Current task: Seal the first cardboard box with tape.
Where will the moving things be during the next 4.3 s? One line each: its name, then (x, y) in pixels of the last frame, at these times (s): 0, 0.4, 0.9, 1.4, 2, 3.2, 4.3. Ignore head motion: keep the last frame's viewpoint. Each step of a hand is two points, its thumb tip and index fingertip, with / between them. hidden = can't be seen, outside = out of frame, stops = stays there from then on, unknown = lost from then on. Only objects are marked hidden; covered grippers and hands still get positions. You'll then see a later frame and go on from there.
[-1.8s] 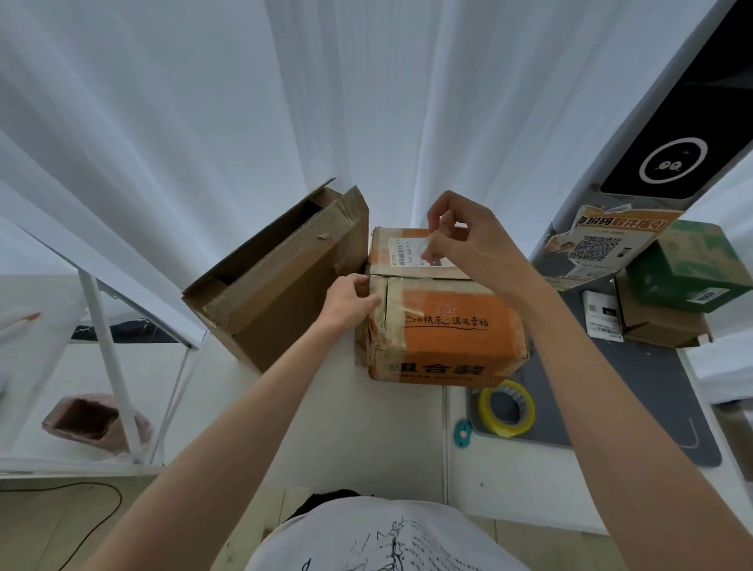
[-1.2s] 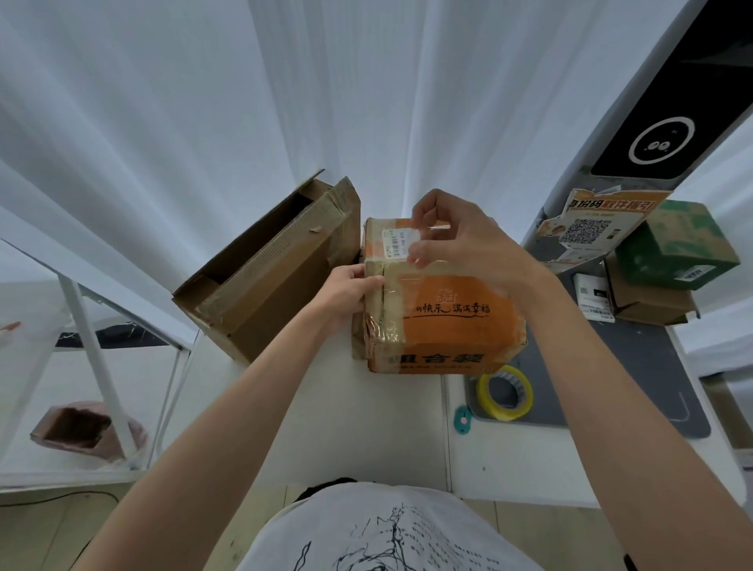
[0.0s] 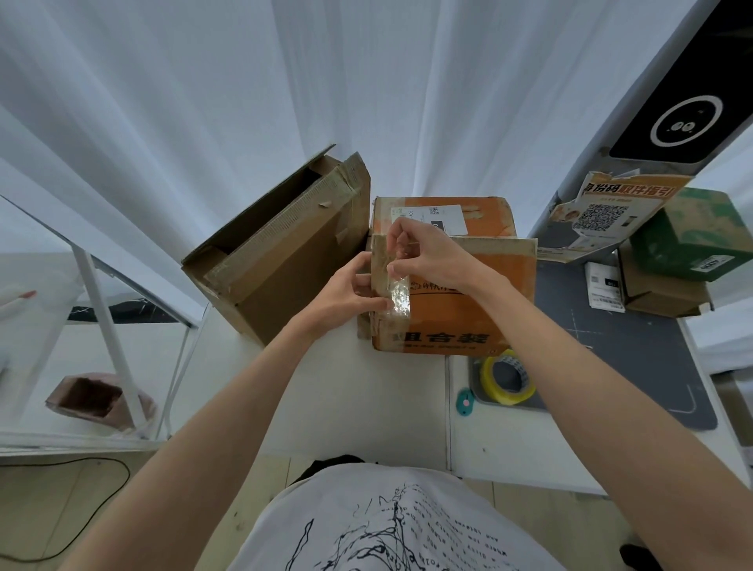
left hand: (392, 303)/(388, 261) (395, 308)/(388, 259) (396, 298)/(399, 286) (401, 296)/(407, 281) (417, 275)/(415, 254) (402, 257)/(408, 250) (391, 244)/(396, 242)
right hand: (390, 268)/(393, 251) (389, 266)/(391, 249) (385, 259)/(385, 256) (387, 255)/(393, 251) (390, 254)/(394, 252) (391, 246)/(396, 232) (400, 247)/(402, 242)

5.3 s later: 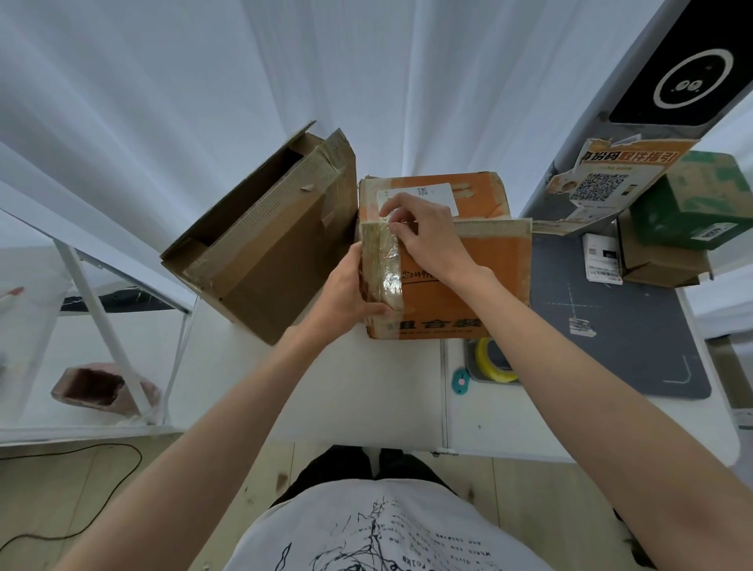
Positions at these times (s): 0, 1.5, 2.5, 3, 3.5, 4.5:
orange cardboard box: (440, 261) (438, 262) (378, 345) (415, 282) (418, 248) (424, 243)
yellow tape roll: (498, 359) (498, 359) (498, 359) (498, 359) (498, 359) (545, 337)
left hand: (397, 311)/(376, 246) (370, 226)/(370, 234) (304, 336)/(290, 339) (333, 282)/(324, 285) (373, 227)/(357, 235) (406, 241)/(401, 225)
right hand: (391, 223)/(383, 217) (490, 218)/(509, 217) (428, 358)/(453, 345) (465, 289)/(490, 288) (513, 332)/(507, 324) (544, 358)/(545, 360)

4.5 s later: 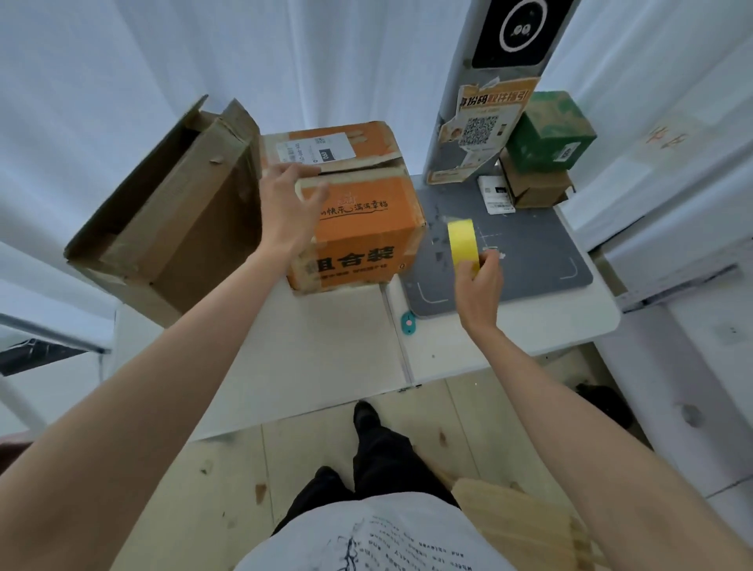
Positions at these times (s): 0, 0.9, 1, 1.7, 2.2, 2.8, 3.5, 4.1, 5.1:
orange cardboard box: (346, 206) (346, 222) stops
yellow tape roll: (464, 245) (326, 127) (325, 121) (328, 139) (328, 124) (335, 147) (340, 153) stops
left hand: (328, 181)/(320, 171) (282, 128)/(277, 128) (282, 128)/(278, 127) (273, 97)/(272, 103) (249, 113)/(249, 116) (230, 143)/(228, 147) (247, 176)/(249, 181) (257, 185)/(262, 189) (273, 174)/(269, 183)
right hand: (467, 264)/(468, 266) (335, 167)/(345, 142) (335, 160)/(344, 137) (336, 148)/(342, 118) (359, 131)/(344, 101) (364, 138)/(337, 116) (358, 149)/(360, 136) (359, 150)/(357, 130) (343, 161)/(352, 139)

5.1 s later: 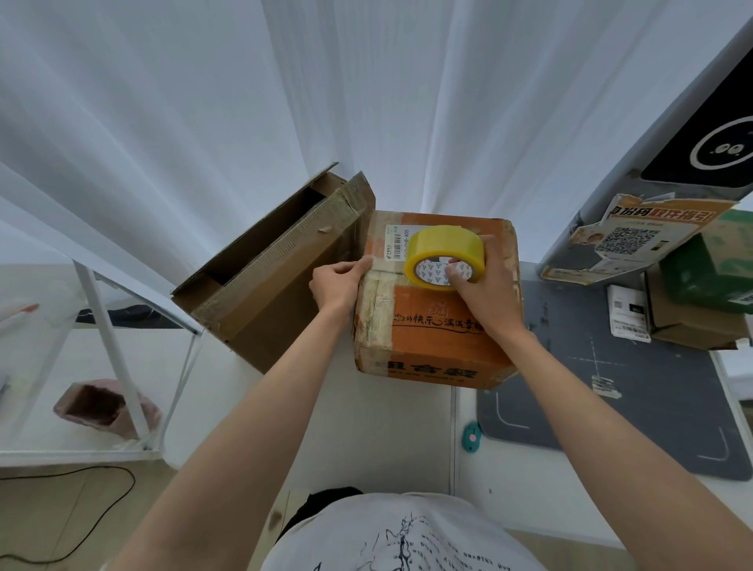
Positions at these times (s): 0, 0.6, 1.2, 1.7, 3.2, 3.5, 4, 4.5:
yellow tape roll: (445, 258) (491, 254) (496, 254) (486, 256) (509, 259) (528, 267) (512, 261) (512, 263)
left hand: (371, 257)/(365, 262) (368, 252)/(370, 262) (403, 294)/(379, 245) (400, 296)/(387, 255) (454, 321)/(428, 265) (461, 325)/(446, 270) (502, 328)/(468, 266) (503, 328)/(477, 271)
right hand: (448, 264)/(465, 242) (524, 261)/(515, 231) (525, 253)/(518, 228) (522, 257)/(506, 225) (536, 264)/(532, 246) (551, 277)/(550, 266) (513, 270)/(537, 257) (526, 264)/(526, 268)

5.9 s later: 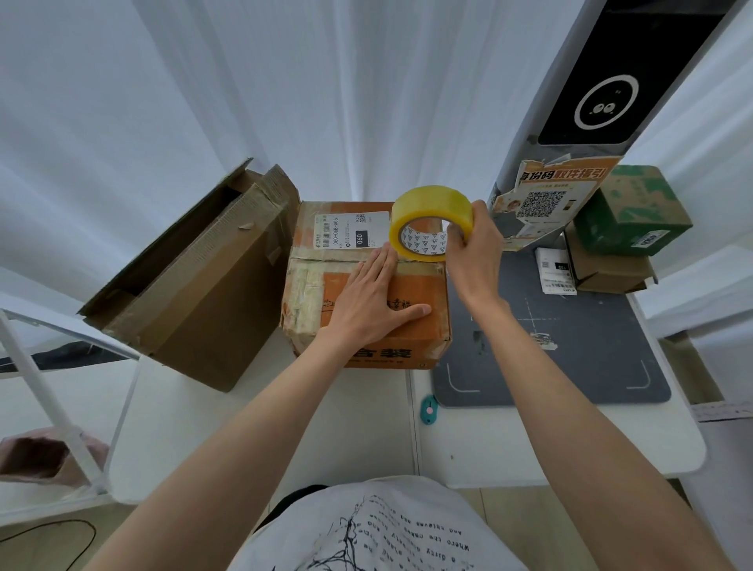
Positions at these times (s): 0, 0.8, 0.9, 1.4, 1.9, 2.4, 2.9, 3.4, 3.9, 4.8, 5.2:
yellow tape roll: (431, 224) (460, 235) (464, 235) (482, 247) (483, 257) (479, 270) (473, 274) (476, 273) (476, 273) (476, 273) (481, 269)
small teal cutter: (428, 410) (428, 410) (428, 410) (428, 410) (428, 410) (428, 410) (428, 410) (428, 410) (442, 372) (477, 279) (467, 268)
left hand: (430, 304)/(391, 242) (427, 304)/(404, 248) (426, 302)/(406, 249) (459, 298)/(421, 247) (455, 306)/(423, 241) (453, 301)/(435, 246) (452, 302)/(434, 246) (453, 302)/(434, 246) (453, 302)/(434, 246) (475, 231)/(467, 235) (481, 251)/(477, 253)
right hand: (455, 224)/(459, 224) (482, 238)/(483, 239) (482, 236)/(483, 240) (479, 246)/(475, 246) (481, 258)/(471, 259) (470, 268)/(458, 275) (454, 270)/(439, 277) (428, 394)/(425, 387) (427, 425)/(418, 397) (479, 276)/(477, 274) (466, 264)/(474, 264)

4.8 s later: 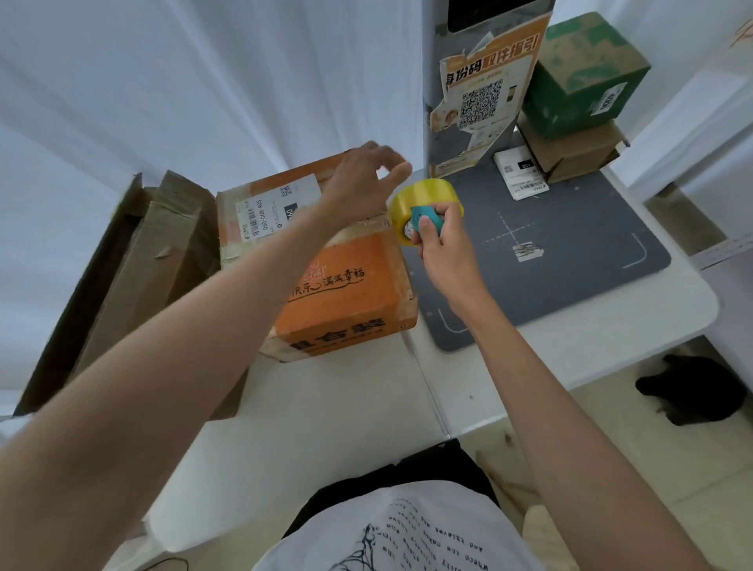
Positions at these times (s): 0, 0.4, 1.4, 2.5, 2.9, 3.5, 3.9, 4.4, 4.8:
yellow tape roll: (426, 207) (430, 204) (423, 205) (431, 214) (461, 222) (436, 177) (363, 186) (317, 247) (305, 248)
small teal cutter: (426, 219) (411, 210) (443, 308) (451, 296) stops
left hand: (406, 165)/(402, 172) (423, 184)/(422, 188) (424, 187)/(424, 184) (390, 199)/(388, 195) (393, 206)/(398, 195) (401, 158)/(393, 162) (306, 185)/(308, 187) (264, 211)/(272, 222) (255, 222)/(263, 229)
right hand: (428, 215)/(426, 212) (409, 206)/(419, 203) (444, 309)/(447, 297) (451, 224)/(440, 208) (474, 228)/(472, 212) (446, 190)/(457, 167) (382, 205)/(395, 168) (299, 263)/(325, 256) (283, 253)/(304, 256)

